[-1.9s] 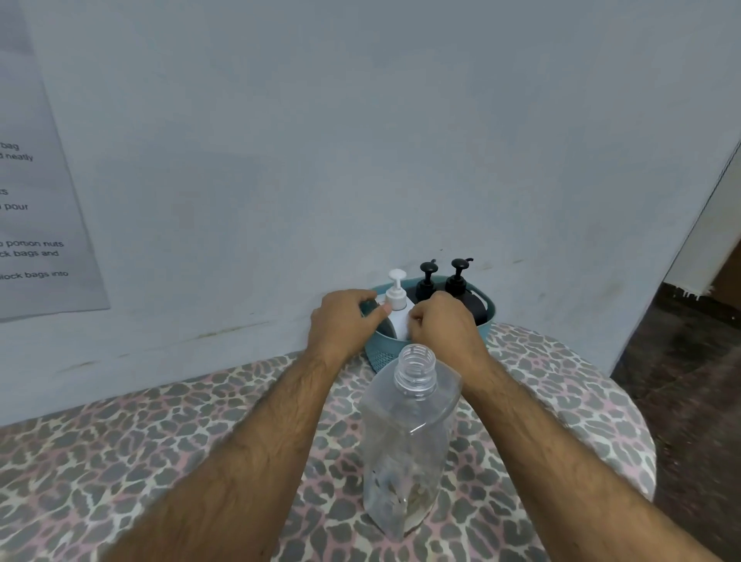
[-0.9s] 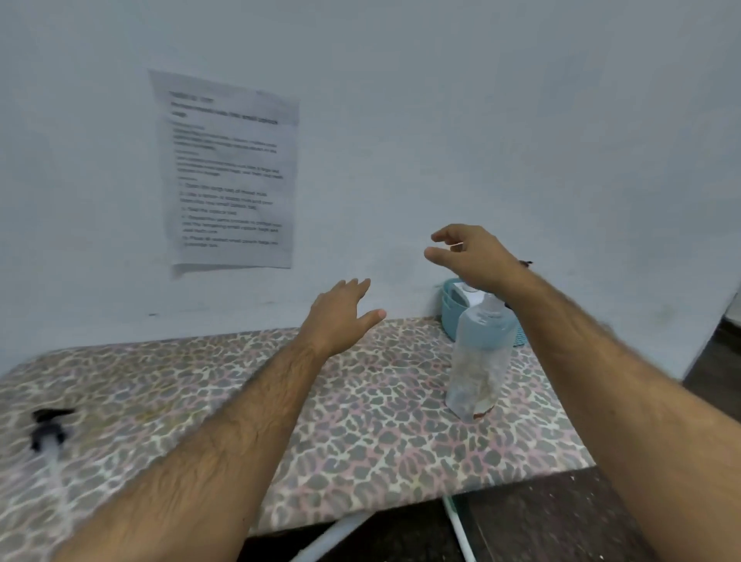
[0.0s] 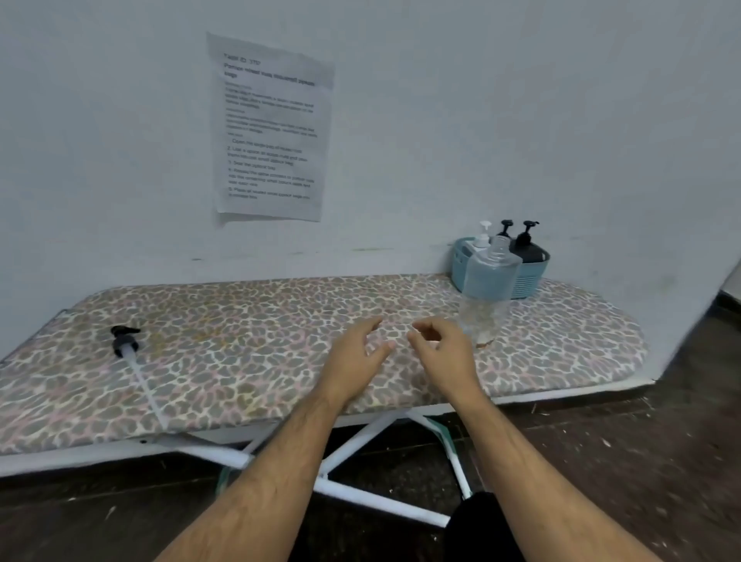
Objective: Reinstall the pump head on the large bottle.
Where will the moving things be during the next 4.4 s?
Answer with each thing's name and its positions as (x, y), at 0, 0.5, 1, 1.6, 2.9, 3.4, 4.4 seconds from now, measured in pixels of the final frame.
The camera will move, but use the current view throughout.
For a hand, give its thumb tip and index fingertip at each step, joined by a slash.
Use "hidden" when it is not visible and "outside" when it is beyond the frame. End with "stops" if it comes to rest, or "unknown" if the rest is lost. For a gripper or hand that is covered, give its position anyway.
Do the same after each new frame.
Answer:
large clear plastic bottle: (487, 292) (488, 294) (417, 275) (274, 299) (261, 306) stops
black pump head with long tube: (125, 345) (125, 345) (125, 345) (125, 345) (128, 132) (161, 74) (251, 238)
left hand: (395, 341)/(380, 315) (496, 316)/(467, 275) (416, 284)/(391, 250) (216, 289)/(204, 281) (126, 120)/(146, 154) (160, 67)/(168, 81) (253, 236)/(253, 233)
right hand: (408, 331)/(411, 326) (518, 281)/(529, 276) (425, 269)/(434, 255) (249, 291)/(278, 264) (239, 302)/(264, 266) (238, 304)/(262, 271) (245, 304)/(264, 274)

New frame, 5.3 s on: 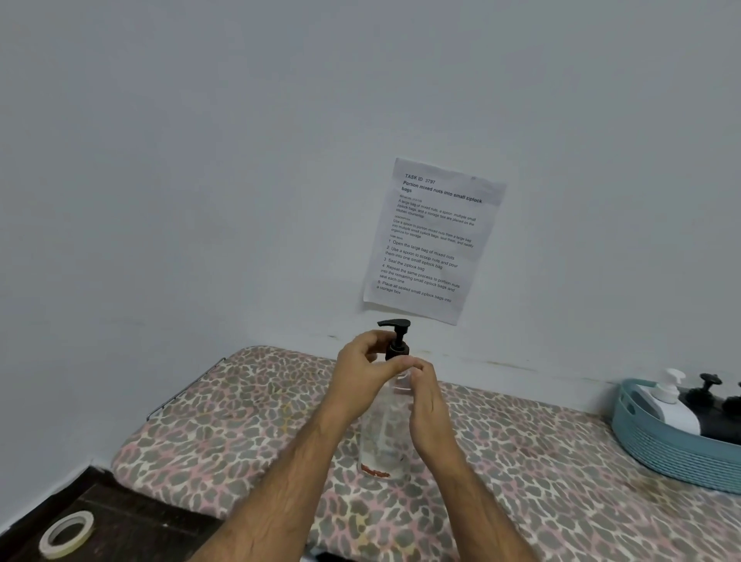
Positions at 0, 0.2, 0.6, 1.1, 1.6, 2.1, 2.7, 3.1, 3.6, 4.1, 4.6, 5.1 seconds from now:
large clear plastic bottle: (388, 426) (388, 425) (388, 426) (387, 429) (387, 426) (388, 426) (389, 425) (388, 426) (387, 423) (395, 422) (519, 395) (574, 388)
black pump head with long tube: (397, 348) (399, 347) (399, 347) (398, 351) (401, 351) (401, 348) (402, 350) (401, 351) (400, 353) (410, 358) (540, 336) (592, 335)
left hand: (414, 357)/(403, 339) (397, 353)/(404, 338) (416, 350)/(409, 335) (421, 360)/(408, 338) (420, 354)/(377, 304) (418, 347)/(395, 319) (410, 358)/(413, 355) (417, 358)/(406, 352) (409, 362)/(409, 351) (379, 421)/(375, 389) (508, 393)/(494, 372) (565, 387)/(549, 369)
right hand: (417, 366)/(397, 359) (419, 366)/(397, 359) (416, 367)/(398, 355) (417, 368)/(398, 356) (416, 368)/(397, 357) (415, 367)/(397, 355) (416, 366)/(398, 359) (417, 367)/(397, 361) (414, 366)/(397, 364) (421, 393)/(420, 384) (552, 367)/(536, 380) (605, 365)/(592, 375)

